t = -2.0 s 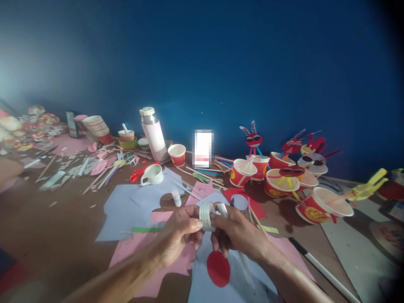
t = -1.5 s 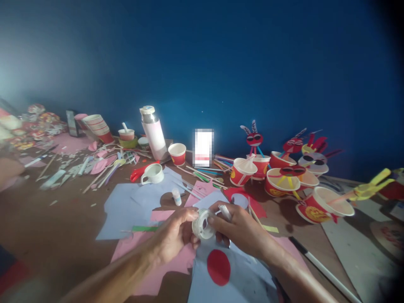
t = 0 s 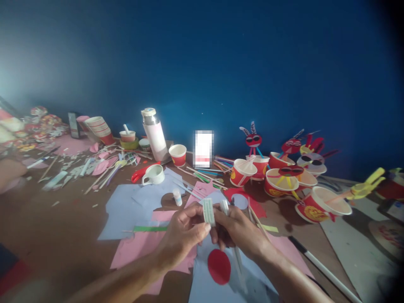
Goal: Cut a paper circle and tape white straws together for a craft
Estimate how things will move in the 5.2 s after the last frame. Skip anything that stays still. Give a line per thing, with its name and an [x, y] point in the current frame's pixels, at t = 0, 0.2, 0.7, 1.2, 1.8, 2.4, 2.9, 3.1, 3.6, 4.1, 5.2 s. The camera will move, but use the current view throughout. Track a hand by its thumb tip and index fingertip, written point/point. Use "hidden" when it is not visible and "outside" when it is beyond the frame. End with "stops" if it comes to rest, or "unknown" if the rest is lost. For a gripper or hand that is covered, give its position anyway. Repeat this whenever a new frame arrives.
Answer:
roll of clear tape: [208, 212] [210, 211] [202, 211] [204, 210] [204, 211] [214, 215] [210, 224] [206, 216] [209, 219] [208, 222] [209, 222]
bundle of white straws: [235, 248] [236, 249] [226, 211] [224, 210] [222, 213] [230, 211] [230, 213] [229, 214] [230, 214] [227, 218] [226, 221]
left hand: [212, 226]/[216, 223] [213, 226]/[214, 227] [201, 215]/[202, 219] [203, 220]/[205, 221] [198, 211]/[204, 219] [208, 225]/[205, 208] [203, 232]/[205, 227] [200, 219]/[202, 219] [201, 219]/[207, 223] [197, 228]/[206, 230] [202, 225]/[208, 229]
right hand: [209, 208]/[213, 237] [211, 209]/[215, 240] [207, 218]/[204, 206] [204, 224]/[205, 207] [206, 222]/[203, 200] [212, 227]/[208, 206] [211, 230]/[210, 222] [211, 234]/[206, 218] [212, 226]/[208, 222] [212, 226]/[207, 223] [215, 225]/[211, 221]

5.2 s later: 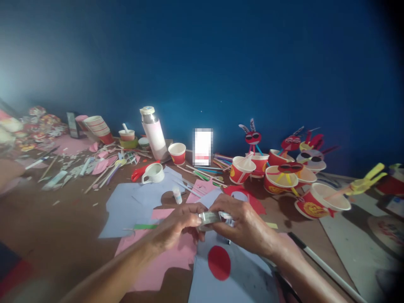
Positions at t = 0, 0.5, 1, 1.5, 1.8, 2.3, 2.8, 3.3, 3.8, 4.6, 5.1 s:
roll of clear tape: [209, 219] [209, 223] [207, 220] [208, 223] [207, 225] stops
bundle of white straws: [226, 217] [224, 221] [229, 212] [222, 224] [222, 225] [223, 226] [225, 223] [223, 223] [222, 223] [224, 220] [221, 223]
left hand: [202, 221]/[207, 225] [204, 225]/[211, 229] [197, 225]/[212, 224] [203, 224]/[213, 226] [201, 227]/[213, 228] [199, 229]/[212, 229] [198, 231]/[212, 229] [199, 224]/[212, 230] [203, 224]/[215, 230] [201, 224]/[216, 227] [200, 228]/[214, 231]
right hand: [214, 222]/[210, 218] [214, 228]/[208, 226] [213, 224]/[212, 220] [214, 228]/[206, 223] [212, 228]/[205, 224] [215, 230]/[205, 225] [215, 228]/[208, 224] [216, 230]/[208, 225] [214, 230]/[207, 225] [214, 228]/[210, 226] [212, 231]/[206, 226]

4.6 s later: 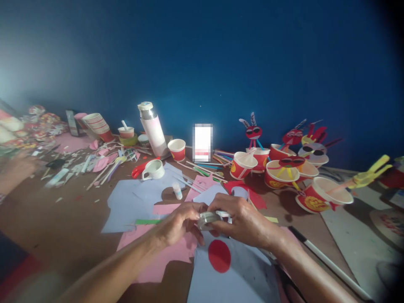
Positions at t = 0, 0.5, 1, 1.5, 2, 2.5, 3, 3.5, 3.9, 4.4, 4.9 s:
roll of clear tape: [208, 220] [208, 222] [211, 216] [212, 218] [211, 221] [210, 220] [216, 198] [218, 198] [216, 201] [214, 202] [201, 204]
bundle of white straws: [223, 215] [220, 217] [229, 207] [227, 208] [228, 207] [228, 204] [244, 204] [240, 209] [238, 209] [240, 209] [218, 195]
left hand: [201, 218]/[215, 222] [200, 223]/[214, 225] [201, 206]/[208, 206] [201, 211]/[210, 212] [197, 211]/[206, 214] [195, 209]/[203, 211] [188, 201]/[192, 203] [186, 212]/[193, 210] [183, 211]/[191, 200] [187, 201]/[196, 195] [191, 277]/[205, 282]
right hand: [214, 222]/[210, 221] [212, 226]/[205, 221] [217, 216]/[214, 213] [217, 217]/[216, 215] [217, 219]/[217, 219] [212, 214]/[214, 217] [220, 196]/[219, 197] [224, 195]/[220, 195] [223, 202]/[216, 195] [222, 205]/[218, 200] [210, 205]/[208, 205]

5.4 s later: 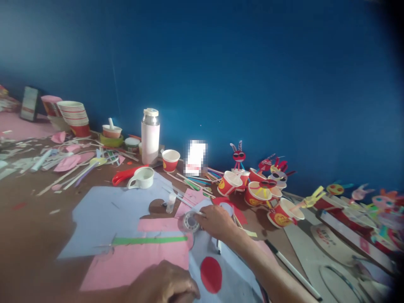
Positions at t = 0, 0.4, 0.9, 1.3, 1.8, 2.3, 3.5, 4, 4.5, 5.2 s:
bundle of white straws: [208, 222] [202, 234] [215, 257] [212, 256] [222, 235] [199, 287] [193, 287] [186, 283] [192, 288] [189, 289]
black-handled scissors: [272, 278] [272, 278] [272, 278] [272, 278] [272, 278] [272, 278] [285, 289] [234, 282] [231, 285] [228, 290]
left hand: [189, 295]/outside [195, 255]/[194, 262] [196, 261]/[189, 276] [195, 256]/[187, 273] [193, 243]/[187, 261] [204, 260]/[209, 284] [216, 255]/[214, 270] [209, 256]/[209, 275] [214, 266]/[216, 288] [210, 268]/[213, 289]
right hand: [200, 215]/[202, 222] [213, 238]/[204, 225] [211, 256]/[199, 246] [226, 254]/[219, 249] [264, 232]/[251, 233] [215, 264]/[219, 285] outside/[271, 272] outside/[225, 279] unknown

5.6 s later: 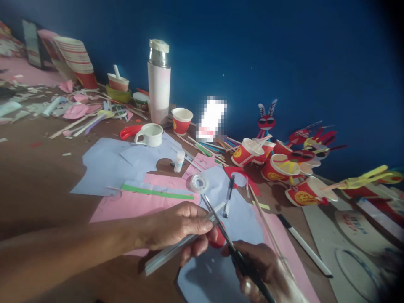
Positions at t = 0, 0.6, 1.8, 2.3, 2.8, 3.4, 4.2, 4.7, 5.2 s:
bundle of white straws: [184, 242] [183, 240] [198, 224] [241, 240] [243, 234] [305, 212] [281, 219] stops
black-handled scissors: [232, 249] [277, 248] [304, 260] stops
red paper circle: [217, 237] [217, 237] [217, 237] [217, 237] [217, 237] [217, 237] [216, 232] [226, 246] [227, 245]
left hand: [214, 223]/[215, 244] [216, 217]/[213, 234] [213, 207]/[208, 218] [215, 209]/[214, 229] unknown
right hand: [236, 283]/[222, 257] [268, 261]/[260, 232] unknown

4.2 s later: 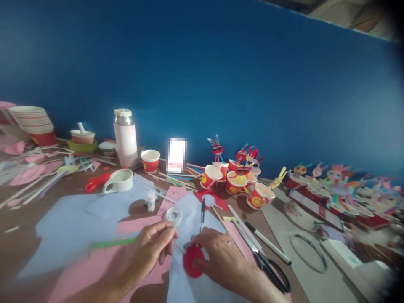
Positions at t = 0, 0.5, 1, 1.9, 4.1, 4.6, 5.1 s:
red paper circle: [194, 261] [203, 272] [207, 271] [203, 271] [207, 267] [207, 267] [205, 271]
pink paper sheet with green strip: [114, 268] [114, 268] [114, 268] [125, 278] [147, 274] stops
left hand: [178, 225]/[178, 240] [190, 302]/outside [179, 245]/[179, 259] outside/[135, 276] unknown
right hand: [197, 262]/[193, 249] [209, 259]/[207, 261] [210, 254]/[206, 258] [204, 277]/[200, 281] outside [215, 231]/[212, 237] [203, 259]/[199, 266]

